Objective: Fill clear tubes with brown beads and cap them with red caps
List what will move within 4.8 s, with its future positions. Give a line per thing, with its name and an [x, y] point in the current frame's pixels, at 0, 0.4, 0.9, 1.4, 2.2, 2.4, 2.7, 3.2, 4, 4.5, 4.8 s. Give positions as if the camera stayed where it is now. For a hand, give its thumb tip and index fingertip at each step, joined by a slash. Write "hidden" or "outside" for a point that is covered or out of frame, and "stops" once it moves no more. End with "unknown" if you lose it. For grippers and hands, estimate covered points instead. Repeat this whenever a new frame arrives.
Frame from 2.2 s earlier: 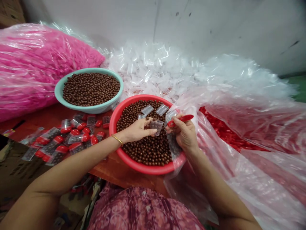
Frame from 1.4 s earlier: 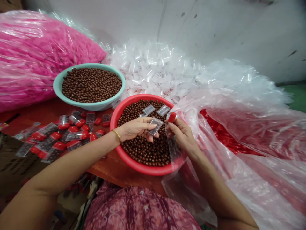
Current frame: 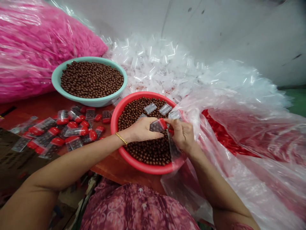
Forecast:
clear plastic tube: [156, 127] [158, 136] hidden hidden hidden hidden hidden hidden hidden hidden hidden
red cap: [163, 124] [164, 136] hidden hidden hidden hidden hidden hidden hidden hidden hidden
clear plastic tube: [142, 117] [142, 117] [142, 117] [142, 117] [150, 120] [152, 121] [154, 122] [160, 119] [154, 134] [160, 121] [157, 124]
handful of red caps: hidden hidden hidden [219, 135] [192, 118] [177, 117] [179, 116] [185, 116] [195, 122] stops
red cap: hidden hidden hidden hidden hidden hidden hidden hidden [184, 125] [176, 121] [166, 119]
left hand: [163, 136]/[159, 132] [155, 143]/[154, 140] unknown
right hand: [173, 120]/[159, 123] [165, 108]/[149, 105] [206, 121]/[200, 124] [216, 137]/[217, 134] [199, 115]/[196, 109] [184, 117]/[180, 112] [184, 118]/[181, 104] [178, 120]/[177, 121] [182, 130]/[179, 133] [178, 123]/[175, 126] [171, 122]/[165, 123]

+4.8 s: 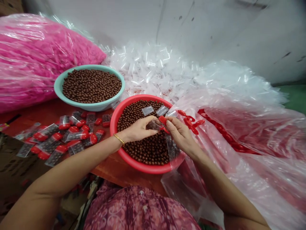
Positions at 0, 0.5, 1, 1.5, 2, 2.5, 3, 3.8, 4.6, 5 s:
clear plastic tube: [154, 125] [155, 126] [154, 131] [156, 135] [144, 128] hidden hidden hidden hidden hidden
clear plastic tube: [148, 111] [148, 111] [148, 111] [148, 111] [148, 111] [148, 111] [150, 110] [144, 127] [153, 124] [155, 122]
red cap: [162, 119] [162, 121] [160, 129] [161, 134] [152, 125] hidden hidden hidden hidden hidden
red cap: [168, 130] [168, 130] [168, 130] [168, 130] [168, 130] [168, 130] [168, 123] [176, 119] [178, 118] [174, 120]
left hand: [157, 132]/[160, 126] [159, 133]/[161, 129] [159, 138]/[154, 136] [160, 142]/[154, 140] [153, 134]/[148, 131] [81, 134]/[79, 130] [151, 116]/[148, 108] [141, 124]/[140, 126] [154, 130]/[157, 127] [159, 129]/[159, 124]
right hand: [166, 122]/[162, 124] [164, 123]/[156, 121] [161, 135]/[156, 124] [164, 107]/[147, 107] [184, 102]/[160, 105] [150, 127]/[148, 122] [165, 128]/[163, 128] [170, 125]/[169, 128] [172, 124]/[169, 126] [175, 122]/[166, 125]

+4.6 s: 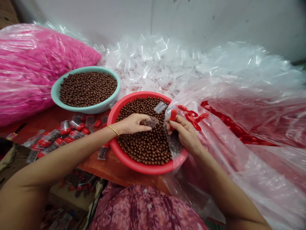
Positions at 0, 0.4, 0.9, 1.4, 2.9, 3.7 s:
clear plastic tube: [151, 122] [151, 120] [152, 126] [150, 127] [68, 149] hidden
red cap: [173, 115] [170, 117] [157, 120] [155, 123] [75, 148] hidden
left hand: [151, 129]/[155, 125] [155, 128]/[156, 122] [155, 133]/[157, 130] [153, 134]/[154, 130] [73, 146]/[76, 145] [141, 113]/[140, 116]
right hand: [169, 122]/[167, 123] [172, 118]/[164, 122] [161, 124]/[152, 118] [157, 132]/[150, 119] [188, 121]/[191, 119] [178, 125]/[174, 118]

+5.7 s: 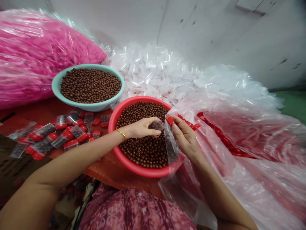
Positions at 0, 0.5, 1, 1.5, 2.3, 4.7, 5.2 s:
clear plastic tube: [157, 126] [157, 127] [155, 129] [163, 142] hidden hidden hidden
red cap: hidden [163, 124] [160, 128] [168, 142] hidden hidden hidden
left hand: [163, 135]/[164, 130] [162, 136]/[160, 132] [157, 139]/[157, 135] [165, 151]/[162, 147] [87, 140]/[82, 141] unknown

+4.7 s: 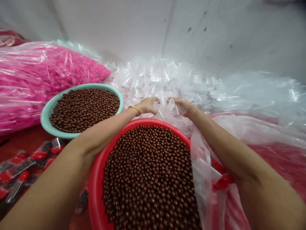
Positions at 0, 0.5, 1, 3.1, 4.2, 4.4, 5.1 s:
handful of clear plastic tubes: hidden [151, 153] [146, 147] stops
handful of red caps: hidden hidden hidden [238, 159] [201, 154] stops
clear plastic tube: hidden hidden [135, 190] hidden [137, 178] [137, 180] [155, 190]

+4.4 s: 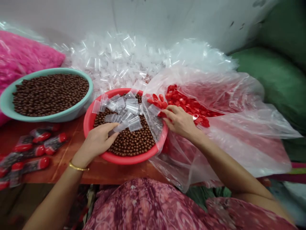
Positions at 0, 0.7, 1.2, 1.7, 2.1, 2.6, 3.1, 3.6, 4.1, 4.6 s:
clear plastic tube: [120, 127] [131, 123] [114, 131] [125, 126] [133, 122] [134, 121] [129, 119] [128, 121] [127, 119] [128, 125]
red cap: hidden [173, 106] [144, 98] [158, 103] [163, 111] [146, 111] [143, 111] [141, 113] [133, 113] [133, 121]
left hand: [118, 131]/[120, 125] [129, 128]/[131, 125] [118, 133]/[119, 132] [128, 136]/[129, 138] [135, 129]/[136, 124] [139, 126]/[139, 122] [135, 123]/[133, 120] [135, 125]/[133, 122] [134, 122]/[132, 119] [137, 128]/[134, 126]
right hand: [165, 118]/[163, 113] [162, 110]/[162, 106] [130, 103]/[138, 108] [144, 103]/[147, 109] [161, 105]/[157, 111] [142, 116]/[142, 114] [132, 121]/[140, 119] [136, 116]/[138, 114] [140, 121]/[129, 105] [138, 128]/[127, 114]

